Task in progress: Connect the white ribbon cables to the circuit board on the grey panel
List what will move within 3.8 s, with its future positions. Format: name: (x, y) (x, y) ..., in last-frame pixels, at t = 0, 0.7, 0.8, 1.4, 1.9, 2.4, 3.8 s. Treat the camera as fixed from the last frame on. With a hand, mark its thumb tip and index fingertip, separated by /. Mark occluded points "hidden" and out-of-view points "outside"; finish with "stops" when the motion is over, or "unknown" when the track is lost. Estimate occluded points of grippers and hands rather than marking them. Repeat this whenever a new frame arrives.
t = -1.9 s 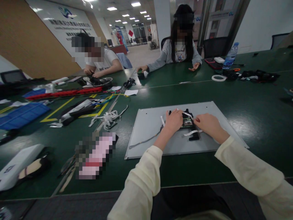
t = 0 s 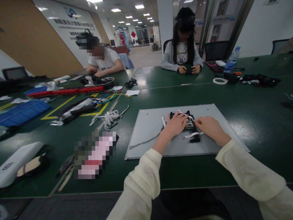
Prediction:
white ribbon strip: (193, 134) (193, 134) (193, 134) (193, 134) (193, 134) (193, 134) (196, 128)
right hand: (195, 121)/(200, 127) (195, 121)/(200, 127) (195, 121)/(200, 127) (196, 122)/(200, 127) (195, 122)/(200, 127) (199, 123)/(200, 127) (200, 129)/(197, 129)

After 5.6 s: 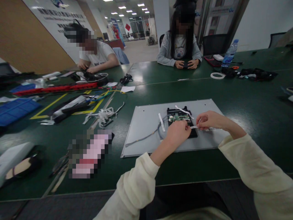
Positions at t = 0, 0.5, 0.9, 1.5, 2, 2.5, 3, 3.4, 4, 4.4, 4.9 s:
left hand: (188, 127)/(186, 130) (188, 128)/(186, 130) (188, 128)/(184, 130) (184, 129)/(183, 130) (179, 125)/(178, 127) (155, 113)/(155, 110) (159, 116)/(160, 114) (159, 115)/(161, 110) (158, 113)/(159, 110) (157, 114)/(158, 111) (157, 114)/(158, 112)
right hand: (198, 127)/(197, 126) (195, 124)/(195, 124) (197, 124)/(199, 125) (199, 123)/(201, 124) (202, 120)/(203, 121) (197, 119)/(197, 120) (196, 120)/(196, 120) (196, 119)/(196, 120) (192, 120)/(189, 119) (178, 129)/(172, 123) (167, 132)/(165, 133)

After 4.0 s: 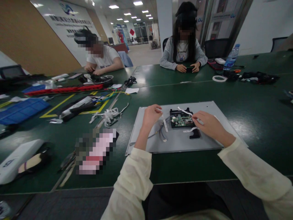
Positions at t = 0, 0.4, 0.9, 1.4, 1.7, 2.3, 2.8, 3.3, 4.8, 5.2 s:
white ribbon strip: (165, 123) (165, 124) (163, 122) (169, 118) (168, 116) (167, 115) (166, 116) (161, 119) stops
grey wire cable: (152, 136) (152, 136) (152, 136) (152, 136) (152, 136) (162, 124) (162, 124) (161, 126) (159, 127) (159, 128)
left hand: (161, 113)/(162, 110) (161, 114)/(161, 111) (160, 115)/(161, 112) (166, 109)/(164, 106) (163, 108)/(164, 106) (159, 128)/(162, 123) (158, 126)/(161, 123) (157, 126)/(160, 125) (157, 127)/(158, 125) (156, 127)/(157, 123)
right hand: (194, 120)/(192, 120) (181, 129)/(175, 123) (170, 131)/(168, 132) (172, 121)/(170, 111) (173, 122)/(168, 120) (174, 125)/(167, 121) (173, 127)/(165, 124) (168, 130)/(160, 128) (169, 126)/(164, 127) (168, 125)/(164, 123)

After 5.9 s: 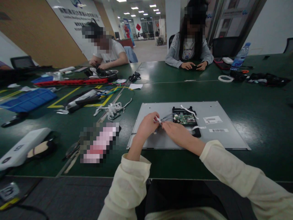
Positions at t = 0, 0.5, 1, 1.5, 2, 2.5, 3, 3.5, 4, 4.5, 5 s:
grey metal panel: (185, 126) (185, 126) (185, 126) (185, 126) (185, 126) (195, 118) (196, 118) (196, 118) (196, 119) (202, 117) (229, 115)
circuit board in black frame: (185, 118) (185, 118) (185, 118) (185, 118) (185, 118) (194, 107) (194, 107) (194, 106) (194, 106) (197, 105) (222, 104)
long white ribbon strip: (190, 111) (190, 111) (190, 111) (190, 111) (190, 111) (190, 111) (200, 104) (200, 104) (200, 104) (204, 102) (232, 101)
white ribbon strip: (197, 127) (197, 127) (197, 127) (197, 127) (197, 127) (197, 127) (202, 117) (202, 119) (202, 119) (204, 117) (226, 115)
white ribbon strip: (159, 121) (160, 122) (161, 123) (161, 123) (158, 119) (168, 108) (170, 109) (170, 108) (170, 108) (174, 103) (200, 93)
grey wire cable: (163, 119) (163, 119) (164, 119) (164, 119) (164, 119) (164, 119) (175, 107) (160, 114) (160, 114) (162, 109) (191, 95)
left hand: (157, 124)/(160, 119) (157, 123)/(160, 121) (159, 121)/(160, 120) (160, 124)/(160, 120) (154, 112)/(155, 109) (160, 104)/(162, 100) (168, 110)/(171, 106) (151, 106)/(154, 104) (148, 108)/(148, 111) (148, 104)/(147, 106) (151, 106)/(151, 109)
right hand: (166, 129)/(164, 129) (166, 131)/(163, 131) (166, 135)/(164, 134) (166, 136)/(164, 135) (164, 152)/(155, 142) (168, 131)/(163, 122) (170, 131)/(166, 121) (170, 132)/(166, 123) (171, 132)/(165, 122) (174, 124)/(169, 115) (193, 107)/(193, 98)

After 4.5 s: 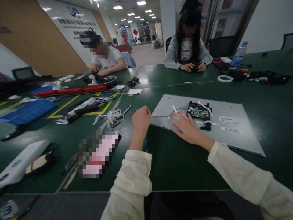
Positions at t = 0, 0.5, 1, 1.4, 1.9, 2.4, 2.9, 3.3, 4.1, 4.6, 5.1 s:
grey metal panel: (205, 121) (232, 117) (250, 119) (252, 118) (257, 114) (259, 115) (260, 115) (260, 114) (261, 113) stops
circuit board in black frame: (200, 112) (225, 108) (245, 109) (248, 108) (261, 107) (267, 106) (265, 106) (263, 103) stops
long white ribbon strip: (206, 107) (236, 105) (261, 108) (285, 110) stops
white ribbon strip: (207, 122) (230, 118) (251, 123) hidden hidden hidden hidden hidden hidden hidden hidden
white ribbon strip: (175, 110) (202, 98) (222, 97) (242, 93) stops
grey wire cable: (163, 116) (191, 99) (210, 97) (231, 93) stops
left hand: (148, 110)/(147, 112) (151, 113)/(151, 114) (153, 114)/(153, 116) (156, 114)/(156, 117) (157, 116)/(157, 118) (157, 116)/(158, 118) stops
right hand: (176, 130)/(170, 120) (194, 111)/(194, 102) (211, 110)/(208, 104) (216, 110)/(213, 105) (225, 103)/(225, 101) (237, 107)/(242, 103) (233, 109)/(240, 103) (239, 108)/(247, 106) (241, 107)/(252, 104) (245, 107)/(256, 102) (252, 110)/(267, 107)

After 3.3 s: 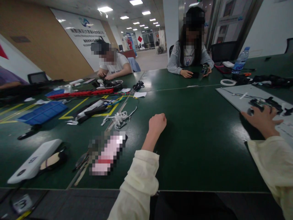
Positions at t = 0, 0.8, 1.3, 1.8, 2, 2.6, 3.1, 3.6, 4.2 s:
grey metal panel: (266, 116) (266, 115) (268, 115) (269, 115) (267, 115) (262, 117) (252, 119) (243, 121) (242, 122)
circuit board in black frame: (268, 106) (269, 105) (270, 105) (269, 106) (267, 107) (259, 109) (247, 111) (236, 113) (236, 115)
long white ribbon strip: (283, 107) (283, 107) (283, 107) (283, 107) (283, 107) (276, 107) (262, 108) (247, 110) (247, 111)
white ribbon strip: hidden hidden hidden hidden hidden hidden (249, 125) (241, 127) (241, 121)
white ribbon strip: (244, 96) (244, 96) (244, 96) (244, 96) (244, 96) (236, 99) (224, 103) (213, 106) (213, 106)
grey wire cable: (233, 94) (233, 94) (233, 94) (233, 94) (233, 94) (227, 97) (215, 103) (203, 108) (203, 108)
right hand: (243, 111)/(251, 108) (246, 109)/(256, 106) (250, 109)/(260, 104) (257, 112)/(273, 109) unknown

